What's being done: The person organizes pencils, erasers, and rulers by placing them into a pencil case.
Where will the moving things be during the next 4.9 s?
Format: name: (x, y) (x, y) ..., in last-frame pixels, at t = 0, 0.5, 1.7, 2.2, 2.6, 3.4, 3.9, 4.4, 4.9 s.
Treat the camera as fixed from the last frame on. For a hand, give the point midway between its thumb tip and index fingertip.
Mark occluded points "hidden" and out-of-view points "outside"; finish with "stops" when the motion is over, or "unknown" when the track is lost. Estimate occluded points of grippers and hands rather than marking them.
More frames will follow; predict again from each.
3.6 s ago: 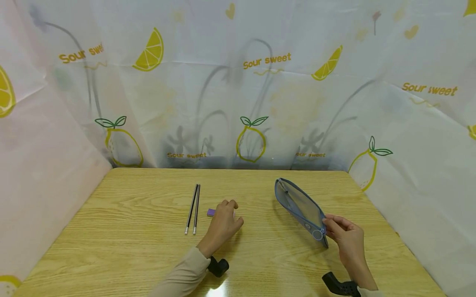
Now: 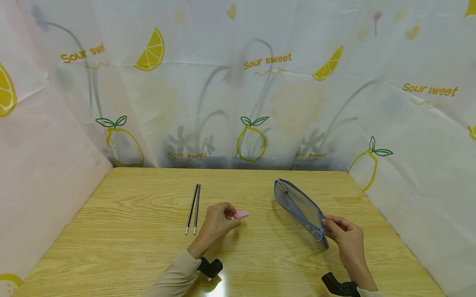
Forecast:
pink eraser: (241, 214) (247, 212) (271, 203) (277, 203) (282, 202) (291, 205) (294, 206) (296, 207) (297, 208)
left hand: (234, 218) (239, 216) (263, 208) (268, 207) (274, 206) (284, 207) (288, 208) (290, 208) (292, 210)

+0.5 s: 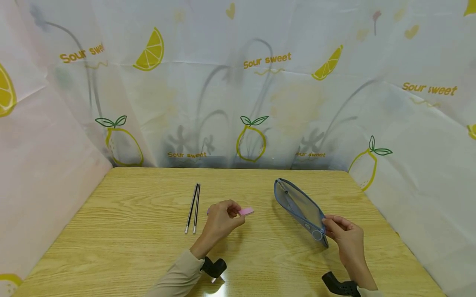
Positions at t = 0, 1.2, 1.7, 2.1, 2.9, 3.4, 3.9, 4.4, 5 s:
pink eraser: (246, 211) (270, 203) (276, 202) (281, 202) (290, 204) (294, 205) (296, 206) (297, 207) (300, 210)
left hand: (238, 215) (262, 208) (268, 207) (273, 205) (283, 207) (287, 207) (289, 207) (292, 210) (298, 211)

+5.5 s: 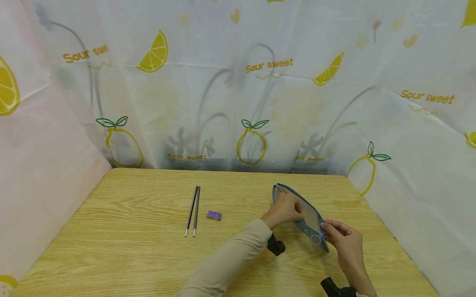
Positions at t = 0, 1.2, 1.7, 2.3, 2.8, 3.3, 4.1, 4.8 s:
left hand: (300, 218) (299, 224) (298, 224) (299, 218) (301, 216) (298, 212) (296, 215) (281, 220)

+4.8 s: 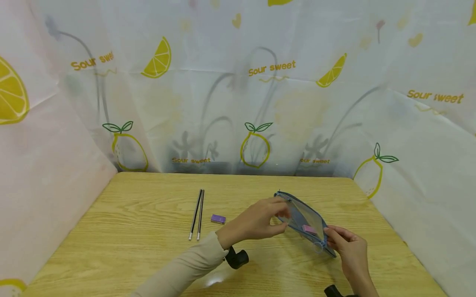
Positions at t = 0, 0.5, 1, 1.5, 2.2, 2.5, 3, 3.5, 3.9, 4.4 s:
blue mesh pencil case: (304, 221) (302, 221) (302, 220) (301, 221) (299, 220) (297, 219) stops
left hand: (285, 223) (267, 221) (254, 218) (241, 211) (225, 210) (219, 211) (207, 215) (201, 216) (202, 215) (205, 214)
right hand: (320, 227) (319, 227) (319, 226) (318, 226) (315, 225) (313, 224) stops

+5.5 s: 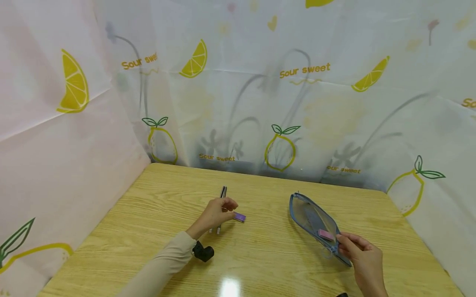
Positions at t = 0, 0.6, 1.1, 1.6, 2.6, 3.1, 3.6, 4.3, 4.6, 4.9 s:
purple eraser: (239, 217) (239, 217) (238, 217) (239, 217) (243, 219) (247, 220) (250, 218) (256, 213) (260, 213) (264, 213)
left hand: (232, 211) (233, 215) (233, 218) (233, 220) (239, 223) (242, 223) (244, 221) (250, 217) (254, 215) (257, 216)

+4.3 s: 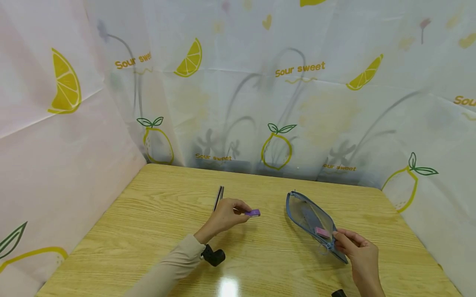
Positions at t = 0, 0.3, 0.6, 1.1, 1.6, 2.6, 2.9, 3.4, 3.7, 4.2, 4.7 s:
purple eraser: (253, 213) (257, 212) (261, 212) (269, 212) (276, 213) (290, 212) (292, 212) (295, 213) (297, 213) (302, 216) (304, 218)
left hand: (247, 216) (251, 215) (254, 215) (263, 215) (270, 215) (283, 215) (285, 214) (288, 216) (291, 215) (296, 218) (298, 220)

